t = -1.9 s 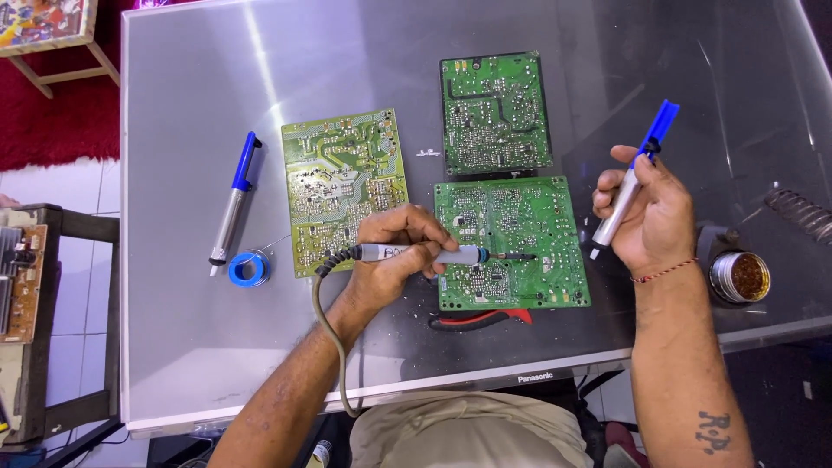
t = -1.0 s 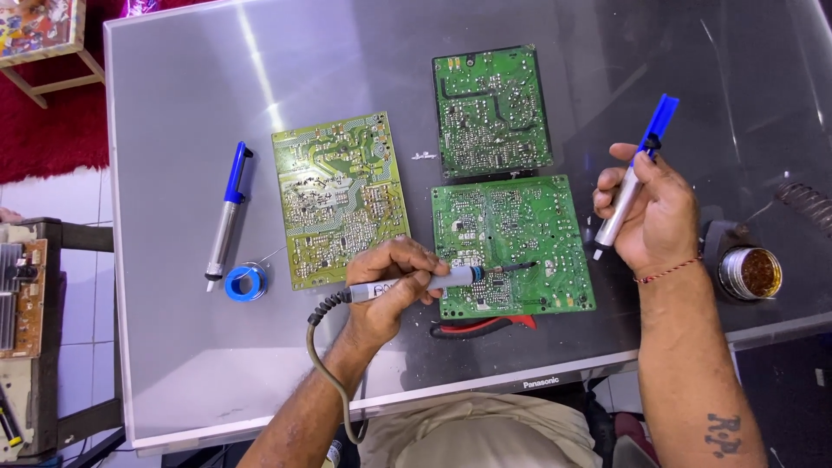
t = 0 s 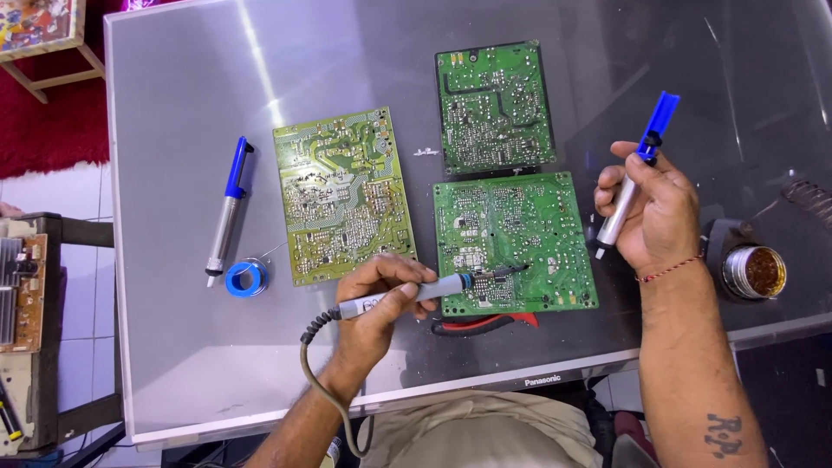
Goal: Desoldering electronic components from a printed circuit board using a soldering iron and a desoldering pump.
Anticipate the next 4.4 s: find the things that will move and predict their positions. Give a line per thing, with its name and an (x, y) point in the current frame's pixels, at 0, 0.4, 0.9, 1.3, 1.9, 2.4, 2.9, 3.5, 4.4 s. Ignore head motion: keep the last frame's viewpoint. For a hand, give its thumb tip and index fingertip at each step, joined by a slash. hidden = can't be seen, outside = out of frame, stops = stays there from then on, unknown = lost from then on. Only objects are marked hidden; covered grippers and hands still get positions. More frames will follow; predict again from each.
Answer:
left hand: (415, 291)/(420, 284) (416, 295)/(422, 291) (421, 299)/(425, 296) (419, 296)/(423, 291) (411, 291)/(416, 284) (412, 281)/(416, 272) (413, 275)/(419, 268) (413, 272)/(418, 267) (412, 277)/(418, 274)

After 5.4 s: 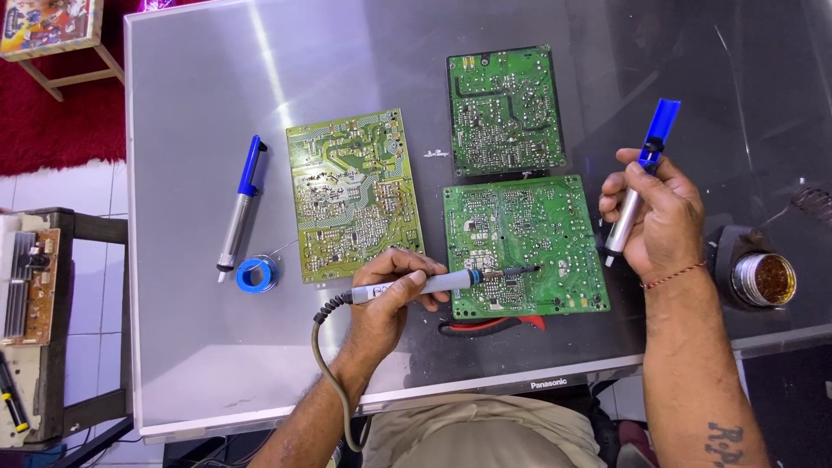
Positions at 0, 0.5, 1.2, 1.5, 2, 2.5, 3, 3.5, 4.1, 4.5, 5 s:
blue and silver desoldering pump: (638, 185) (642, 182) (639, 184) (637, 184) (636, 184) (636, 184) (656, 146) (690, 106) (749, 49) (756, 53) (718, 100)
right hand: (630, 167)/(620, 158) (649, 159)/(624, 155) (647, 156)/(622, 158) (640, 158)/(621, 159) (634, 163)/(619, 159) (635, 162)/(620, 158) (675, 134)/(631, 117) (801, 53)/(650, 115) outside (822, 4)/outside (771, 54)/(715, 14)

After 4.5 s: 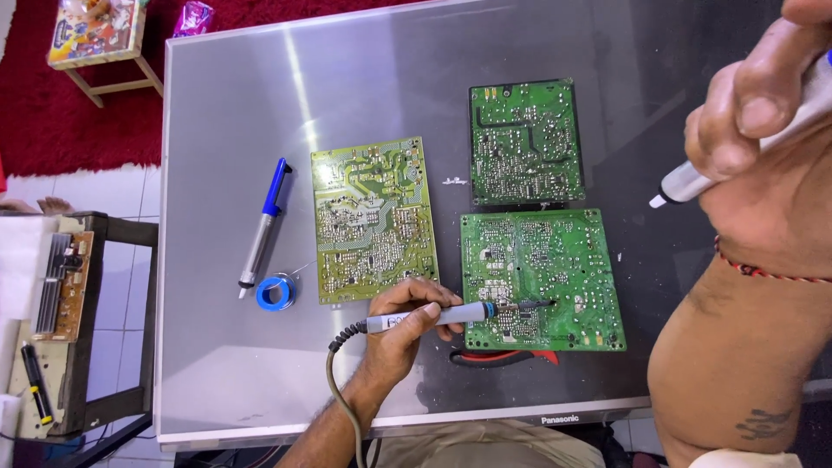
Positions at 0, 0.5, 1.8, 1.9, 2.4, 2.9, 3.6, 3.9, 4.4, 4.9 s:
blue and silver desoldering pump: (788, 114) (747, 156) (697, 301) (715, 300) (732, 326) (707, 283) (651, 231) (647, 231) (644, 231) (688, 238)
right hand: outside/(786, 17) (804, 117)/(746, 71) (712, 310)/(685, 270) (734, 313)/(720, 267) (787, 317)/(728, 311) (731, 285)/(711, 237) (665, 221)/(639, 204) (668, 218)/(639, 203) (665, 221)/(634, 205) (712, 228)/(682, 204)

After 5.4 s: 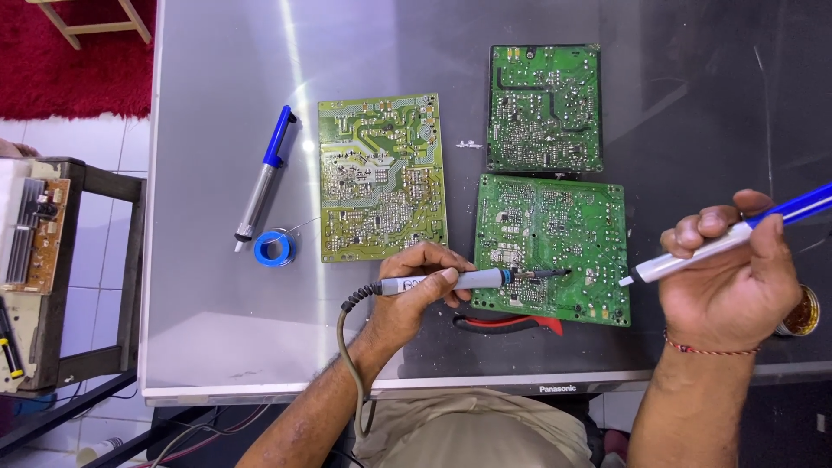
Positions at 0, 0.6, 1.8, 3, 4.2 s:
grey soldering iron: (474, 278) (474, 278) (475, 305) (512, 250) (512, 256)
blue and silver desoldering pump: (738, 233) (717, 293) (647, 294) (683, 279) (682, 277)
large bright green circuit board: (551, 248) (551, 248) (541, 256) (534, 254) (534, 254)
left hand: (455, 274)/(462, 271) (454, 275)/(459, 271) (455, 306)/(463, 299) (495, 250)/(497, 248) (503, 258)/(502, 257)
right hand: (773, 224)/(744, 201) (700, 279)/(689, 243) (614, 293)/(617, 250) (665, 269)/(666, 239) (662, 268)/(666, 239)

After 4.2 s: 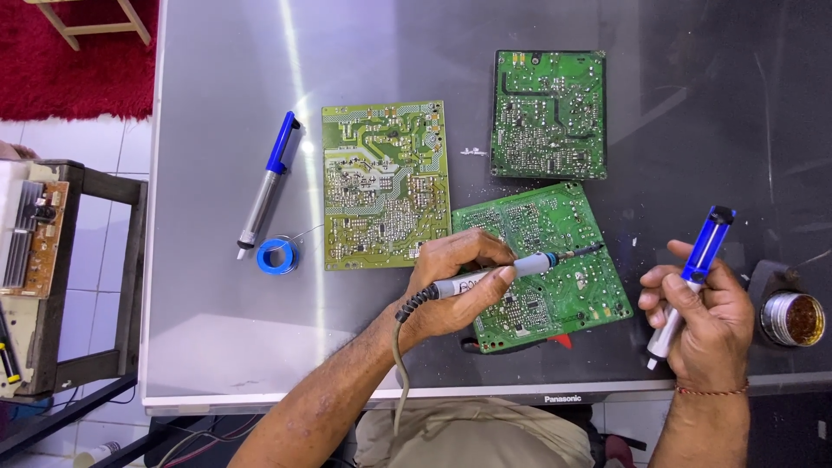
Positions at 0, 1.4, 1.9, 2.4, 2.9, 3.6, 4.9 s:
blue and silver desoldering pump: (689, 287) (691, 288) (692, 288) (692, 288) (691, 288) (690, 289) (756, 282)
right hand: (669, 278)/(672, 248) (671, 279)/(675, 250) (673, 279)/(676, 250) (674, 280)/(678, 251) (672, 280)/(677, 249) (672, 280)/(677, 249) (812, 278)/(755, 296)

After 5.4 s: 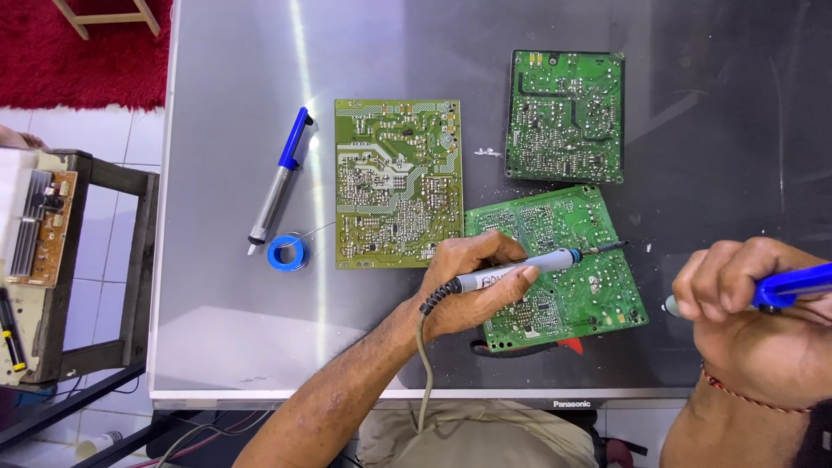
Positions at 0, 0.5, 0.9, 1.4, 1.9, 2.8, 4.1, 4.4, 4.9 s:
blue and silver desoldering pump: (764, 290) (767, 296) (769, 285) (731, 273) (705, 238) (694, 192) (704, 200) (683, 208) (686, 206)
right hand: outside/(736, 315) outside/(737, 316) outside/(796, 209) (711, 281)/(734, 209) (698, 231)/(707, 178) (707, 173)/(686, 168) (673, 199)/(689, 183) (647, 209)/(662, 194) (650, 208)/(665, 195)

